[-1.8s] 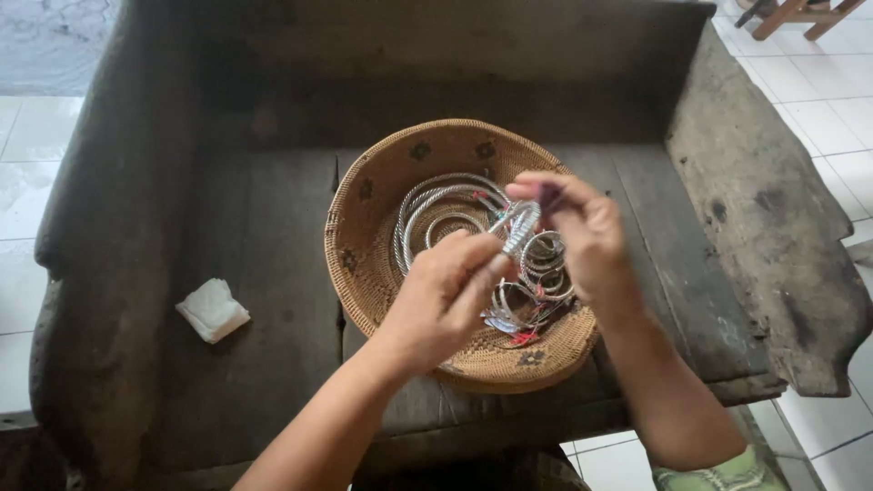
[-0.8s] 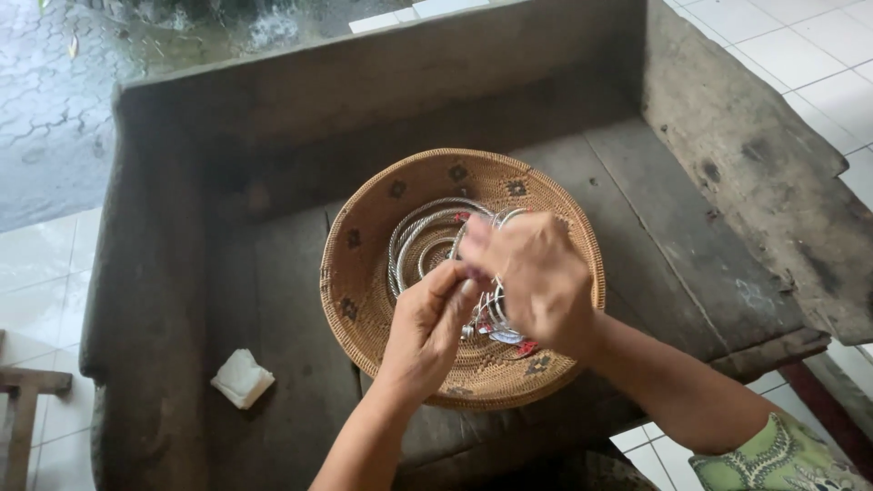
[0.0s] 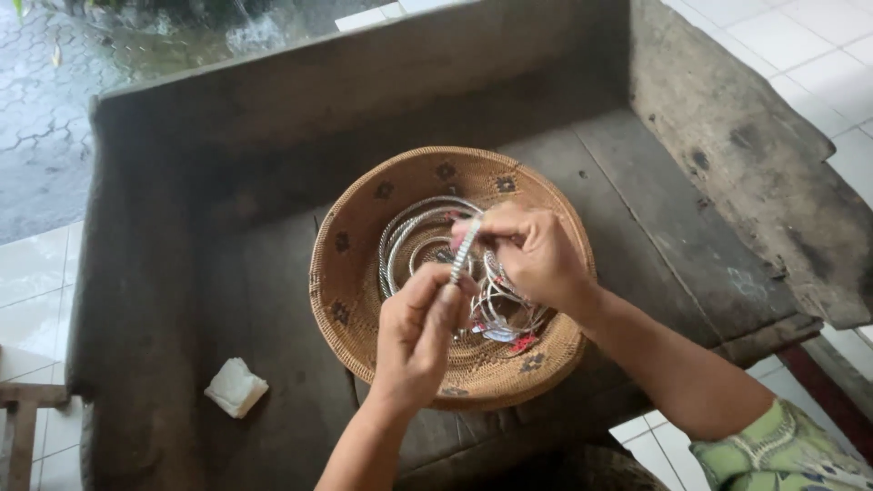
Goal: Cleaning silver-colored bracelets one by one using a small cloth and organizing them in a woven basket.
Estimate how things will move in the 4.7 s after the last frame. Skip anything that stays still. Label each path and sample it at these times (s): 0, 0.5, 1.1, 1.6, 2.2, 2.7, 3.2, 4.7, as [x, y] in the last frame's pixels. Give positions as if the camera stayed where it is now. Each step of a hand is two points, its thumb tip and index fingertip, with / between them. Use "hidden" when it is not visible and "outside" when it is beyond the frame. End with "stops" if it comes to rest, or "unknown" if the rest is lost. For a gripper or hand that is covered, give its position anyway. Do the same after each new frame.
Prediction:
small purple cloth: [460, 239] [471, 215] [472, 233] [520, 210] [525, 208] [518, 197] [525, 180] [508, 211]
small silver bracelet: [467, 247] [446, 236] [432, 242] [510, 240] [516, 238] [516, 238] hidden hidden
large twisted silver open bangle: [408, 228] [408, 228] [408, 228] [399, 236] [408, 213] [403, 208] [422, 189] [470, 248]
left hand: [457, 291]/[477, 299] [414, 260]/[447, 258] [353, 244]/[363, 190] [405, 275]/[375, 273] [398, 242]/[392, 236] [362, 238]/[373, 230] [335, 243]/[351, 214] [471, 286]/[478, 277]
right hand: [492, 239]/[453, 231] [483, 230]/[468, 214] [476, 241]/[461, 231] [526, 221]/[509, 206] [529, 222]/[517, 211] [525, 194]/[502, 187] [501, 191]/[500, 189] [497, 209]/[488, 195]

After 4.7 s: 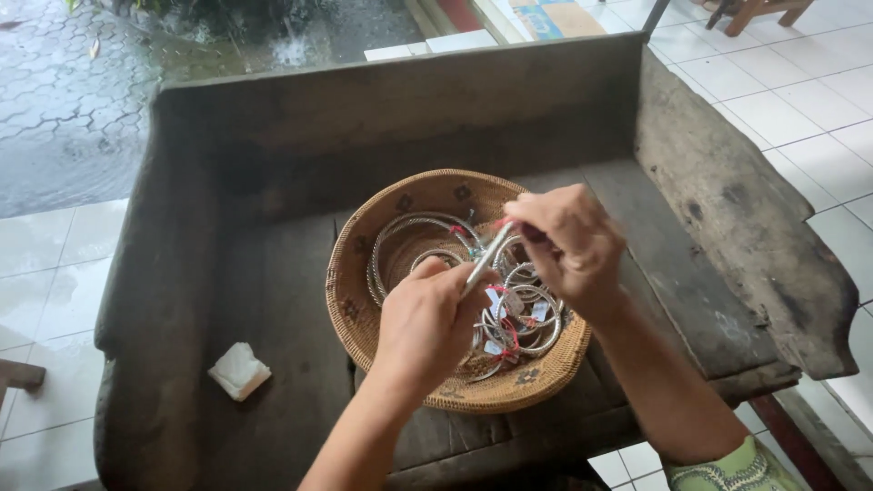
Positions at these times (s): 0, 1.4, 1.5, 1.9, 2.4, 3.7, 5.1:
small purple cloth: [525, 229] [537, 235] [533, 228] [510, 230] [464, 272] [471, 244] [472, 258]
large twisted silver open bangle: [486, 259] [454, 218] [458, 212] [502, 233] [491, 216] [476, 221] [474, 225]
left hand: [484, 293]/[492, 286] [468, 249]/[484, 241] [454, 248]/[488, 246] [525, 271]/[522, 270] [452, 239]/[470, 218] [488, 266]/[495, 265] [487, 279]/[492, 272]
right hand: [515, 227]/[509, 212] [556, 197]/[519, 193] [549, 197]/[524, 185] [518, 250]/[529, 238] [459, 276]/[470, 282] [485, 258]/[486, 242] [482, 264]/[479, 256]

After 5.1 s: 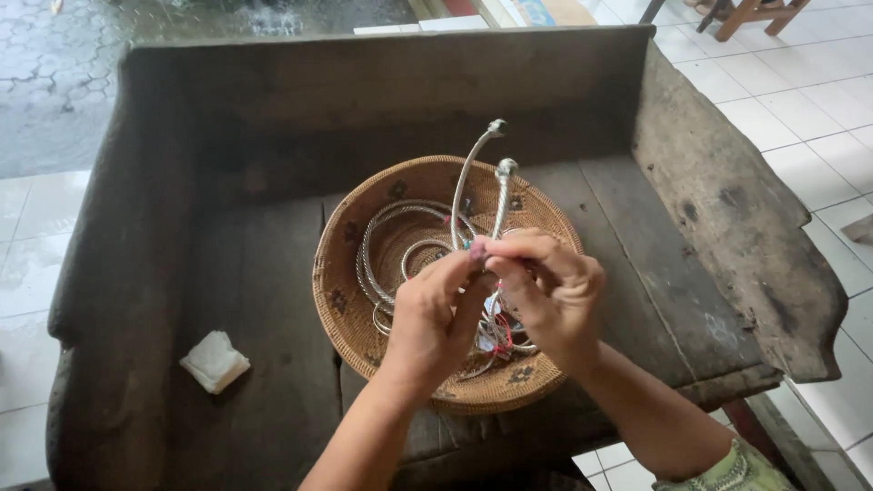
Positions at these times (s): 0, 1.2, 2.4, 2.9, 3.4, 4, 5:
small purple cloth: [479, 254] [555, 190] [544, 199] [515, 247] hidden hidden [528, 189]
large twisted silver open bangle: [480, 218] [495, 245] [467, 229] [444, 223] [445, 227] [448, 233] [460, 234]
left hand: [491, 276]/[497, 269] [530, 309]/[520, 315] [515, 306]/[499, 327] [488, 289]/[484, 304] [476, 290]/[489, 296] [484, 295]/[490, 300] [486, 302]/[489, 311]
right hand: [490, 260]/[486, 252] [574, 190]/[562, 181] [554, 232]/[540, 209] [527, 262]/[520, 228] [518, 268]/[485, 254] [529, 192]/[510, 190] [544, 212]/[513, 197]

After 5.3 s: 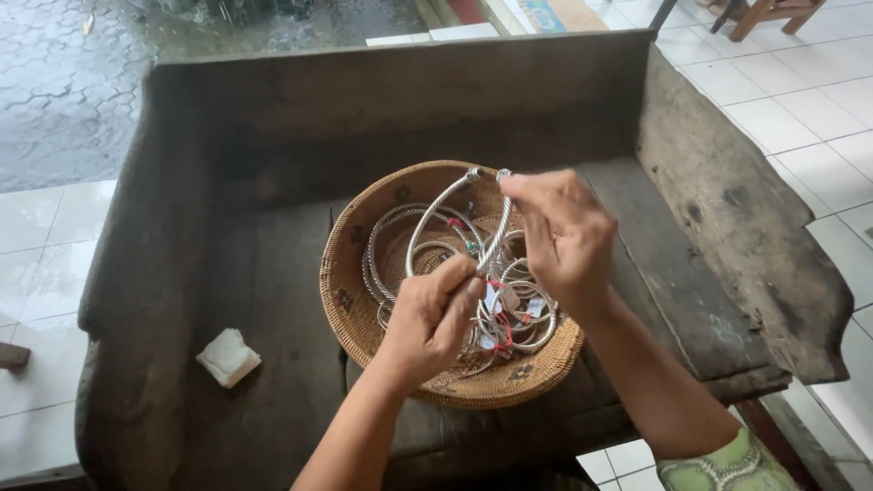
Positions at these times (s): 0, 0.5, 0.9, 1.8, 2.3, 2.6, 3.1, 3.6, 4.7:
large twisted silver open bangle: [460, 239] [461, 242] [456, 240] [482, 247] [483, 238] [479, 234] [486, 257] [504, 243] [479, 245]
left hand: [474, 283]/[485, 302] [482, 288]/[489, 306] [475, 290]/[470, 305] [461, 277]/[477, 308] [469, 282]/[482, 314] [466, 278]/[477, 305] [480, 285]/[495, 292] [488, 286]/[493, 261] [467, 282]/[479, 295]
right hand: [521, 194]/[499, 185] [532, 200]/[498, 194] [539, 213]/[495, 213] [510, 240]/[486, 222] [509, 238]/[503, 224] [482, 278]/[459, 268] [505, 221]/[497, 207] [538, 192]/[537, 177] [495, 267]/[477, 245]

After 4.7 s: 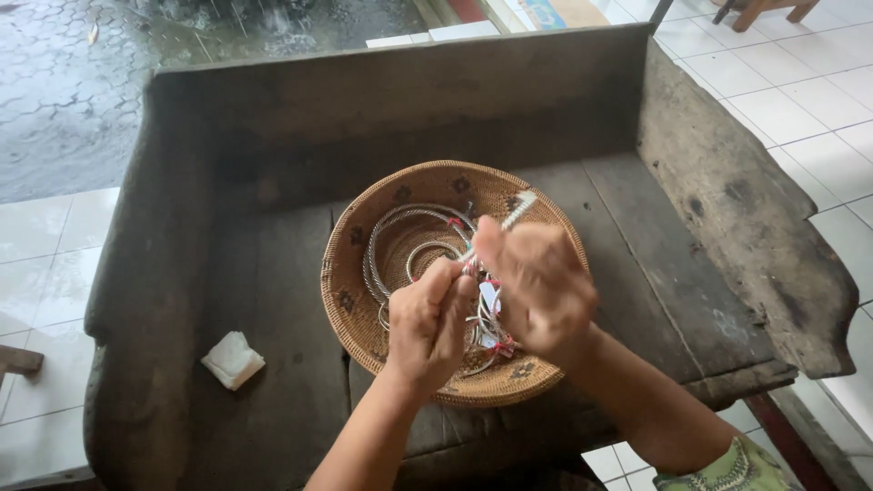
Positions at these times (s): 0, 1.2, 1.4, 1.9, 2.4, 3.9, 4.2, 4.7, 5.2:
small purple cloth: hidden hidden hidden [513, 213] hidden hidden hidden hidden [550, 194]
large twisted silver open bangle: [477, 245] [460, 243] [457, 240] [465, 240] [469, 241] [476, 242] [474, 244] [481, 244] [492, 222]
left hand: [465, 282]/[478, 295] [470, 270]/[476, 265] [469, 269]/[474, 264] [467, 272]/[475, 268] [459, 267]/[474, 267] [459, 274]/[474, 281] [468, 279]/[481, 285] [470, 280]/[482, 292] [459, 273]/[484, 279]
right hand: [493, 267]/[475, 246] [501, 245]/[473, 237] [515, 211]/[486, 196] [522, 204]/[502, 182] [506, 232]/[482, 222] [523, 219]/[507, 196] [523, 204]/[504, 181] [531, 204]/[513, 186] [526, 184]/[524, 173]

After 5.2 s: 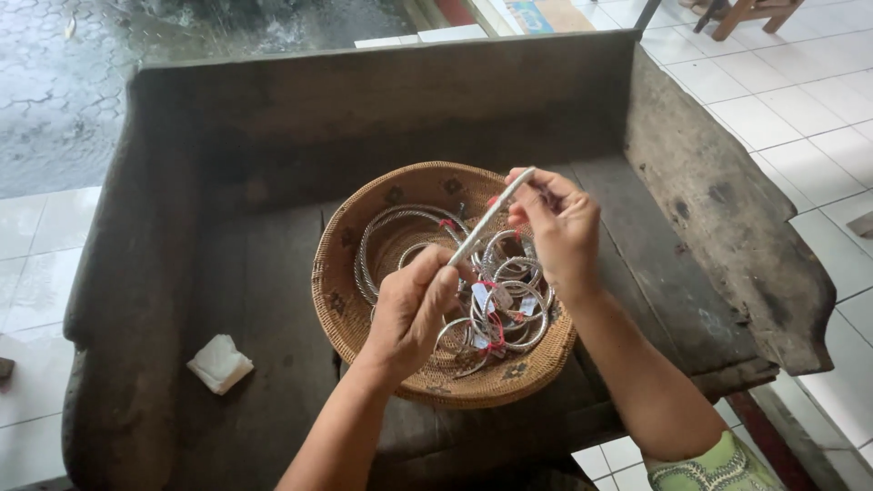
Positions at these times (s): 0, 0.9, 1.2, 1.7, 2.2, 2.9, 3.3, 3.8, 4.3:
small purple cloth: [542, 195] [523, 194] [506, 199] [472, 209] [478, 208] [472, 204] [497, 188] [493, 194] [499, 194]
large twisted silver open bangle: [484, 222] [474, 232] [474, 219] [460, 232] [466, 238] [465, 236] [478, 235] stops
left hand: [452, 273]/[477, 279] [449, 264]/[461, 280] [440, 260]/[456, 274] [439, 263]/[455, 275] [454, 266]/[464, 279] [452, 266]/[462, 277] [456, 274]/[463, 285] stops
right hand: [518, 185]/[515, 175] [496, 216]/[492, 196] [550, 179]/[532, 162] [478, 243]/[457, 217] [514, 220]/[480, 189] [490, 227]/[459, 219] [521, 207]/[487, 196] [518, 207]/[485, 199] [521, 201]/[492, 193]

